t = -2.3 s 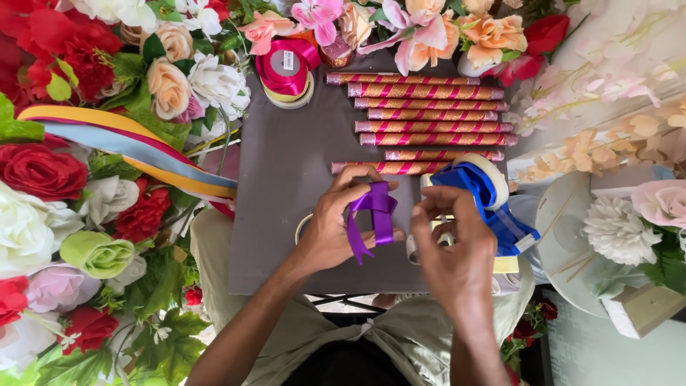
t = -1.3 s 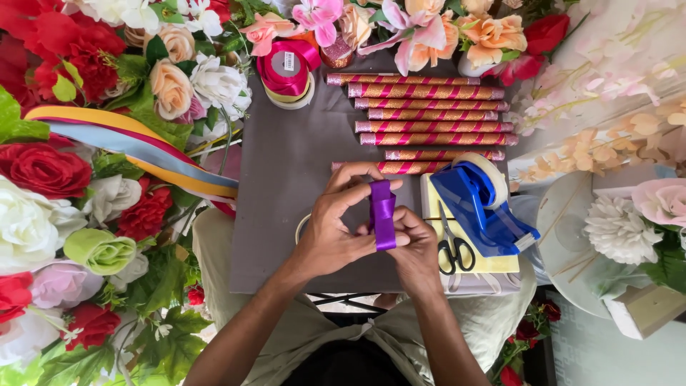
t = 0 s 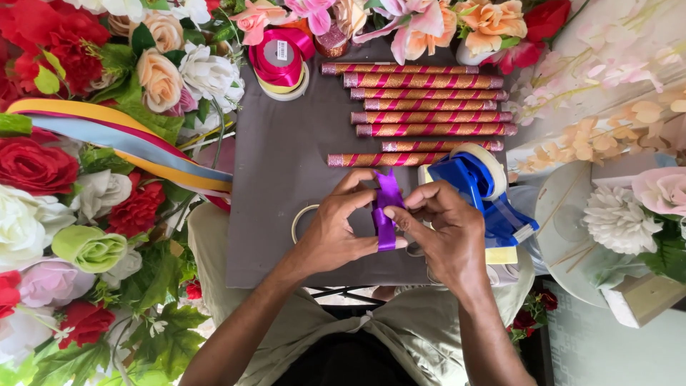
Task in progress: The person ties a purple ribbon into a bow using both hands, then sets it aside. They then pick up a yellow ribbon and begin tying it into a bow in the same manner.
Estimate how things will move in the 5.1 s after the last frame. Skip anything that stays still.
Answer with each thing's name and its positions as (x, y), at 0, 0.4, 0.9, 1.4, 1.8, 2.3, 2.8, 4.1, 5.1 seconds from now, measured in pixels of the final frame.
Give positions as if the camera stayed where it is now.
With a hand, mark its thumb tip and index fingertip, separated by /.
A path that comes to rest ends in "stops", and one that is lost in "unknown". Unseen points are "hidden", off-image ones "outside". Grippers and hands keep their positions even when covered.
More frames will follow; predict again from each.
purple satin ribbon: (386, 210) (384, 210) (381, 215) (379, 216) (382, 215) (374, 202) (370, 200) (372, 204) (370, 214)
left hand: (405, 244)/(392, 211) (400, 234)/(387, 212) (398, 237)/(384, 216) (397, 239)/(381, 217) (397, 237)/(381, 214) (391, 223)/(378, 197) (385, 212)/(377, 177) (387, 224)/(378, 194) (385, 243)/(382, 193)
right hand: (389, 213)/(408, 202) (382, 220)/(387, 197) (383, 220)/(382, 211) (385, 216)/(384, 207) (385, 221)/(372, 206) (386, 211)/(374, 186) (393, 210)/(384, 192) (391, 215)/(389, 220) (392, 223)/(388, 221)

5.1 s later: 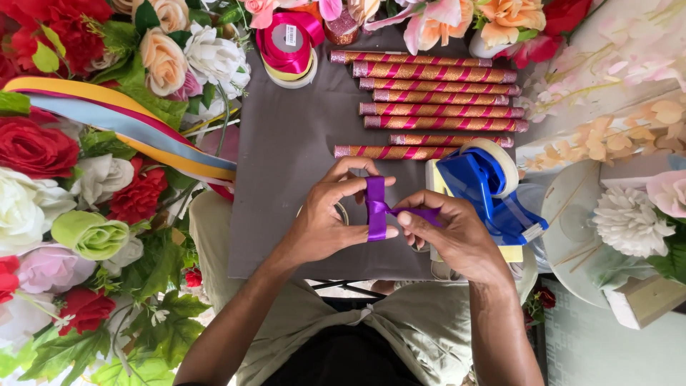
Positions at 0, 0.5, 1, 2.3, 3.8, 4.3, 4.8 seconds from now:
left hand: (394, 238)/(392, 187) (394, 228)/(386, 199) (390, 242)/(389, 189) (393, 252)/(392, 204) (388, 250)/(389, 199) (390, 244)/(385, 209) (389, 243)/(384, 206)
right hand: (401, 218)/(396, 216) (394, 214)/(395, 221) (402, 214)/(397, 215) (395, 220)/(394, 226) (388, 218)/(381, 222) (386, 223)/(385, 226) (393, 220)/(392, 224)

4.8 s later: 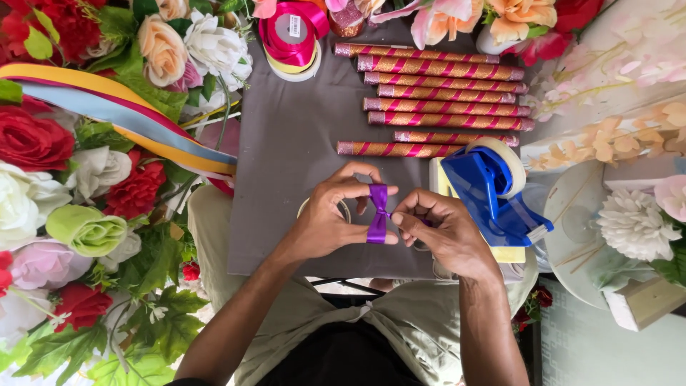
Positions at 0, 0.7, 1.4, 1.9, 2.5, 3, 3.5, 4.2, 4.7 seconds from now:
left hand: (394, 242)/(389, 204) (399, 239)/(400, 204) (396, 234)/(398, 200) (396, 234)/(394, 200) (393, 227)/(389, 198) (384, 224)/(381, 203) (382, 227)/(370, 228) (369, 216)/(363, 188) (369, 217)/(364, 206)
right hand: (397, 218)/(395, 221) (389, 206)/(394, 198) (391, 201)/(395, 202) (387, 205)/(392, 204) (383, 207)/(387, 204) (394, 204)/(394, 192) (389, 212)/(380, 198) (387, 196)/(382, 190) (386, 188)/(378, 180)

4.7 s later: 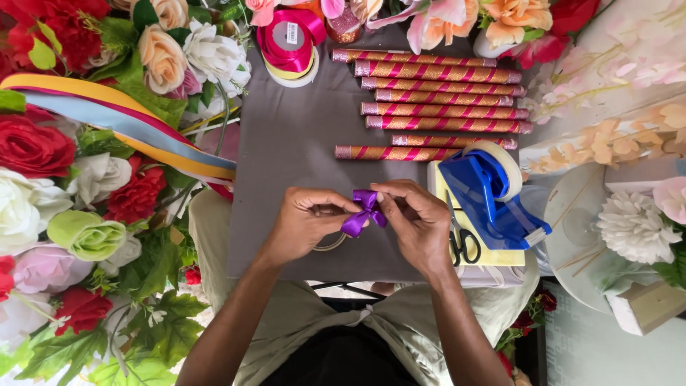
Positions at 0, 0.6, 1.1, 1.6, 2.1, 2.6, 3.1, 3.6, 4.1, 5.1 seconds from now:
purple satin ribbon: (364, 212) (366, 209) (369, 202) (368, 204) (369, 202) (369, 198) (366, 200) (363, 201) (360, 197) (361, 177)
left hand: (365, 222)/(360, 211) (359, 209)/(361, 195) (371, 202)/(369, 185) (370, 199)/(371, 187) (359, 190)/(360, 181) (362, 175)/(357, 168) (372, 177)/(361, 159) (372, 189)/(372, 193) (369, 173)/(368, 171) (369, 167)/(366, 165)
right hand: (382, 193)/(374, 185) (382, 191)/(375, 184) (380, 194)/(384, 188) (373, 196)/(376, 189) (384, 199)/(385, 200) (383, 208)/(387, 224) (382, 190)/(370, 204) (365, 202)/(368, 202) (363, 198)/(366, 198) (359, 186)/(363, 181)

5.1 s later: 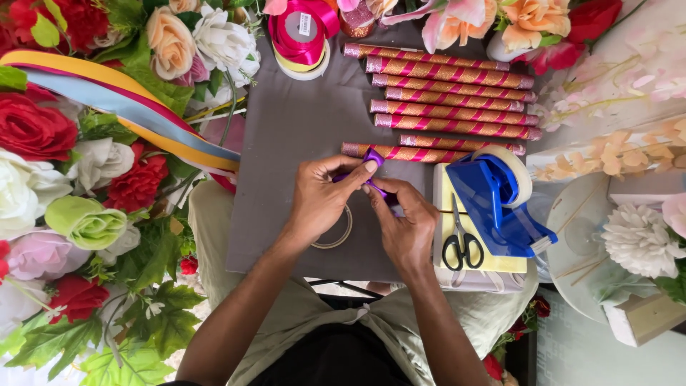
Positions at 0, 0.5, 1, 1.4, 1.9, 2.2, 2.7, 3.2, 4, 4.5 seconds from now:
purple satin ribbon: (370, 175) (366, 173) (372, 182) (376, 179) (376, 180) (375, 180) (388, 197) (386, 198) (383, 188) (380, 191)
left hand: (378, 165)/(375, 164) (374, 163)/(371, 164) (375, 168)/(371, 166) (377, 171)/(374, 168) (373, 179)/(366, 167) (373, 182)/(368, 167) (382, 192)/(379, 177) (385, 191)/(383, 180) (375, 185)/(376, 174) (387, 195)/(382, 180)
right hand: (367, 185)/(372, 180) (376, 189)/(374, 189) (370, 189)/(374, 182) (373, 190)/(371, 187) (373, 192)/(374, 187) (373, 194)/(375, 188) (391, 184)/(390, 184) (391, 189)/(391, 189) (400, 180)/(397, 178) (395, 184)/(394, 184)

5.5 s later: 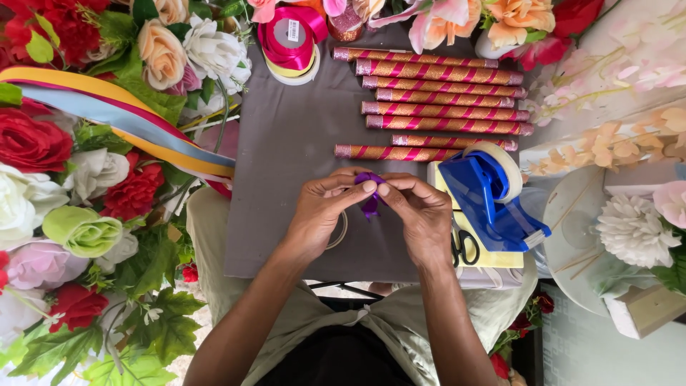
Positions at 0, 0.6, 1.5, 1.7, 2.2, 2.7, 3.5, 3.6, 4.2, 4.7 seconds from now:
purple satin ribbon: (369, 193) (371, 193) (369, 189) (368, 188) (369, 197) (376, 198) (368, 199) (367, 201) (384, 183) (381, 185)
left hand: (373, 188)/(372, 179) (373, 183)/(377, 180) (364, 170)/(370, 168) (364, 170)/(373, 171) (362, 175)/(367, 176) (379, 192)/(363, 169) (376, 202)/(365, 160) (379, 206)/(366, 150) (380, 190)/(376, 180) (376, 187)/(375, 186)
right hand: (379, 188)/(381, 186) (380, 185)/(382, 187) (385, 184)/(387, 182) (381, 188)/(393, 167) (377, 189)/(382, 176) (384, 186)/(388, 172) (379, 195)/(390, 174) (369, 201)/(375, 188) (383, 191)/(388, 188) (391, 182)/(391, 183)

